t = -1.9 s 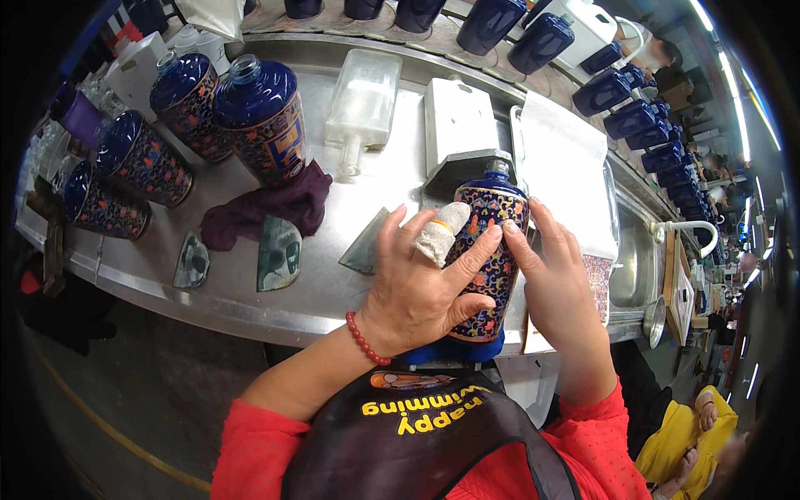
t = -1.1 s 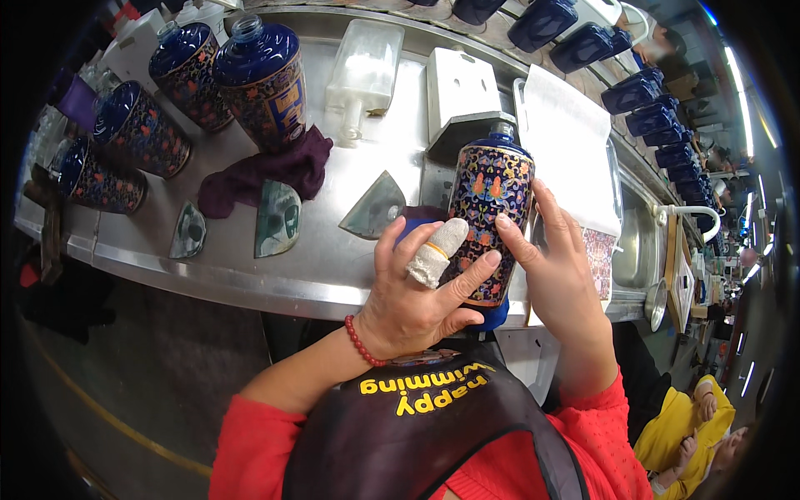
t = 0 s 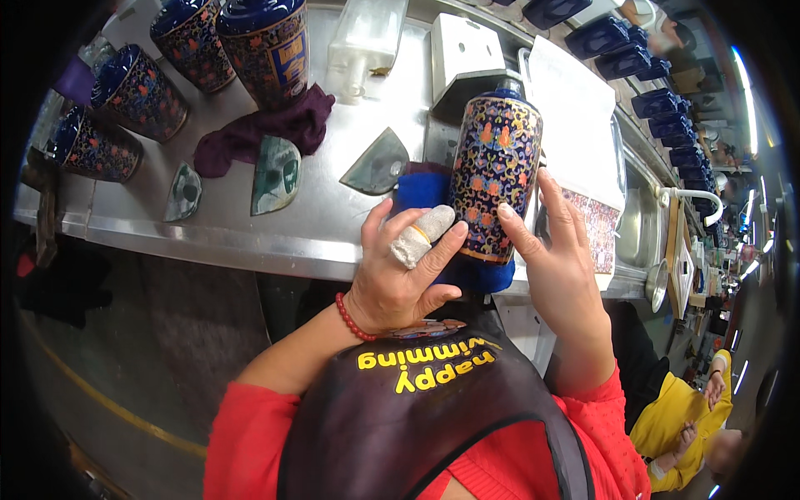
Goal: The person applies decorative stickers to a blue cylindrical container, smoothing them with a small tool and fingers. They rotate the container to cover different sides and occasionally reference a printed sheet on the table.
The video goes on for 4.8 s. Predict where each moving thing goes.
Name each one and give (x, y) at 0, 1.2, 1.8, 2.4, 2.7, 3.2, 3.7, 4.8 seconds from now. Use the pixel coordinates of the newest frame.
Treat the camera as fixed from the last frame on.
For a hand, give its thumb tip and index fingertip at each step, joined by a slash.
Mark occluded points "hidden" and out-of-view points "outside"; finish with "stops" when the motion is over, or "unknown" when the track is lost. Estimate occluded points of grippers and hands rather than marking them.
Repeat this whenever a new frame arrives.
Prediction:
left hand: (464, 295)/(461, 227) (458, 295)/(461, 246) (462, 295)/(468, 248) (489, 269)/(498, 194) (485, 226)/(471, 148) (487, 235)/(472, 158) (490, 225)/(474, 147) (502, 228)/(496, 154)
right hand: (533, 245)/(499, 202) (524, 265)/(487, 232) (533, 252)/(505, 213) (529, 251)/(511, 209) (536, 234)/(514, 186) (538, 219)/(503, 166) (534, 201)/(506, 148) (554, 160)/(513, 118)

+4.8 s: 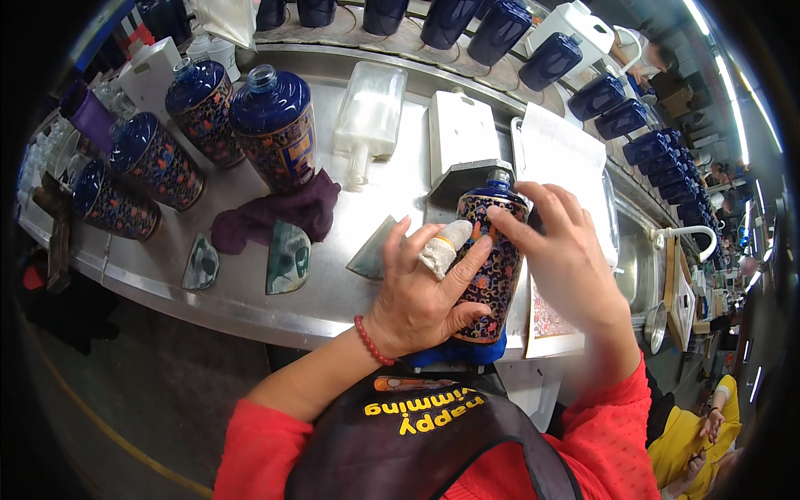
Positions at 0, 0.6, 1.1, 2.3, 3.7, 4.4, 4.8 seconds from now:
black squeegee with pale edge: hidden (532, 159) hidden (494, 295) (523, 325) (519, 321) (523, 301)
left hand: (491, 310)/(486, 242) (490, 306)/(480, 234) (498, 273)/(479, 197) (463, 345)/(454, 271) (452, 359)/(469, 329) stops
right hand: (540, 243)/(501, 210) (543, 173)/(515, 144) (542, 236)/(510, 195) (506, 321)/(500, 310) (519, 325)/(525, 307) (516, 311)/(519, 298) (527, 284)/(525, 274)

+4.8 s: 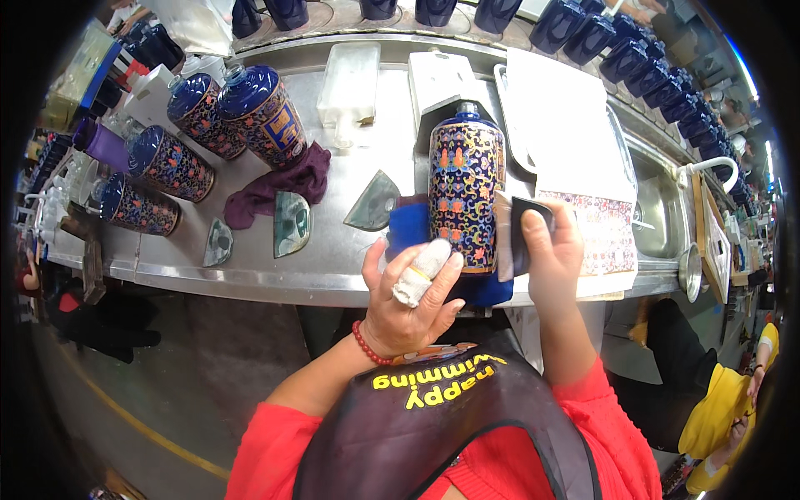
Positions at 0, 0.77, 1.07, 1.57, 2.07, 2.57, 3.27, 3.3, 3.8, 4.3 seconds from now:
black squeegee with pale edge: (521, 234) (501, 185) hidden hidden hidden (495, 161) hidden hidden hidden hidden
left hand: (456, 300)/(460, 259) (462, 280)/(460, 219) (468, 277)/(427, 179) (469, 201)/(438, 128) (467, 197)/(437, 128) (468, 213)/(430, 132) (456, 278)/(422, 189) (455, 275)/(420, 188) (457, 288)/(449, 217) (452, 284)/(454, 229)
right hand: (521, 215)/(520, 206) (516, 157)/(513, 155) (519, 173)/(516, 131) (509, 188)/(498, 136) (509, 171)/(480, 132) (508, 145)/(503, 121) (491, 295)/(483, 286) (495, 291)/(491, 279) (493, 286)/(472, 263) (493, 281)/(477, 259)

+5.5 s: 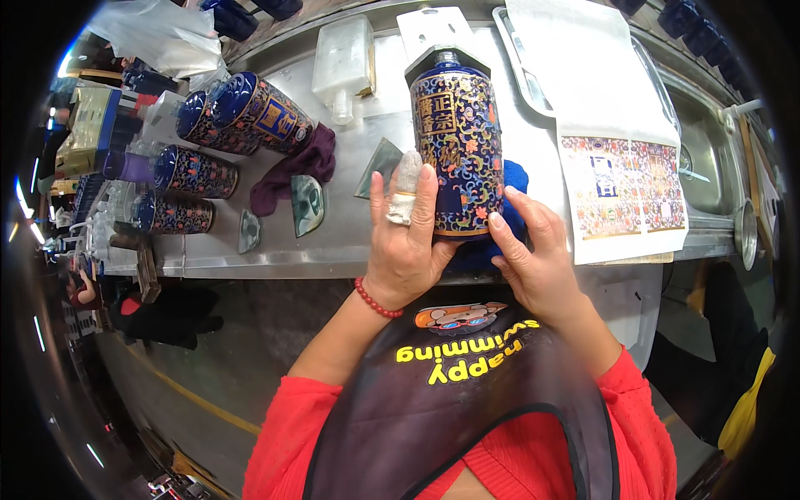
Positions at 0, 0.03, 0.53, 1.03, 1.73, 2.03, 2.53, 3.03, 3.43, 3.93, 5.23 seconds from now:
blue bottle with floral decal: (458, 147) (458, 148) (457, 149) (455, 146) (455, 146) (454, 148) (455, 149) (461, 145) (458, 147) (455, 151) (500, 137)
left hand: (468, 234)/(425, 163) (468, 233)/(425, 162) (451, 233)/(457, 193) (450, 231)/(469, 213) (454, 244)/(477, 229) (468, 265)/(462, 211) (486, 259)/(456, 153) (470, 189)/(435, 98) (495, 180)/(450, 88) (470, 255)/(400, 161) (454, 266)/(449, 247)
right hand: (496, 258)/(484, 217) (497, 258)/(485, 217) (502, 248)/(500, 204) (500, 244)/(495, 206) (502, 233)/(488, 207) (501, 233)/(488, 209) (483, 240)/(495, 170) (488, 227)/(510, 137) (478, 210)/(490, 131) (499, 237)/(525, 153) (509, 222)/(554, 153)

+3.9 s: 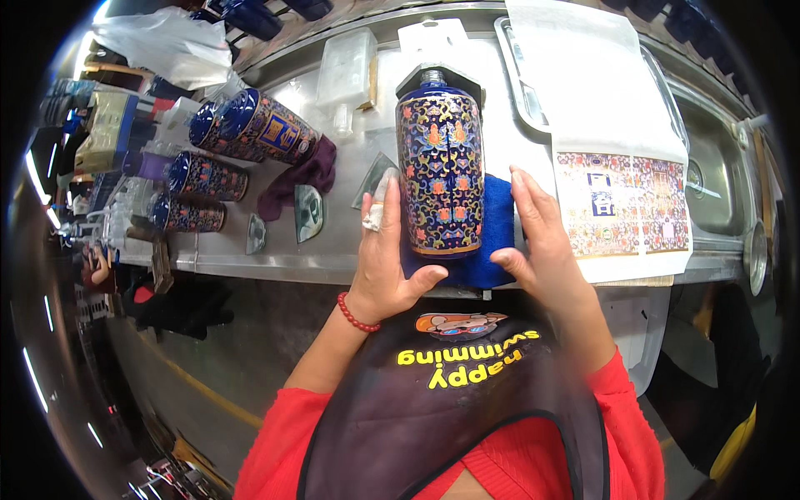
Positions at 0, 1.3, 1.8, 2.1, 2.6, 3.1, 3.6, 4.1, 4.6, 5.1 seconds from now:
blue bottle with floral decal: (441, 169) (490, 153) (483, 168) (470, 170) (446, 165) stops
left hand: (452, 270)/(389, 177) (440, 279)/(435, 261) (449, 276)/(413, 196) (472, 281)/(422, 186) (466, 230)/(415, 120) unknown
right hand: (483, 253)/(512, 171) (493, 239)/(544, 170) (474, 250)/(528, 174) (487, 248)/(515, 179) (461, 204)/(493, 117) (452, 201)/(476, 117) (455, 194)/(477, 115) (454, 193)/(474, 112) (470, 188)/(466, 127) (468, 192)/(468, 130)

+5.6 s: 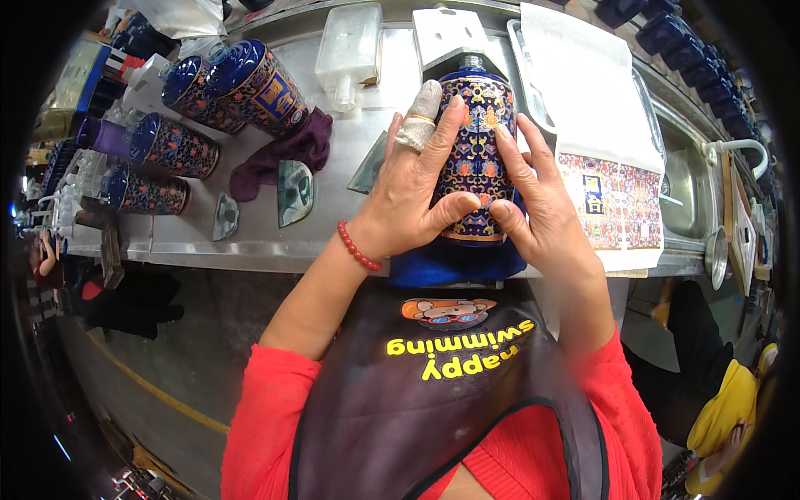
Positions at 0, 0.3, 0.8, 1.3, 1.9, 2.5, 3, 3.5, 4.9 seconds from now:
left hand: (482, 213)/(459, 100) (485, 217)/(460, 102) (479, 232)/(450, 106) (481, 242)/(449, 120) (463, 227)/(432, 135) (475, 236)/(433, 134) (476, 242)/(432, 133) (495, 281)/(460, 144) (532, 223)/(466, 97)
right hand: (485, 204)/(494, 135) (479, 219)/(495, 133) (473, 240)/(499, 133) (485, 232)/(510, 136) (493, 273)/(477, 236) unknown

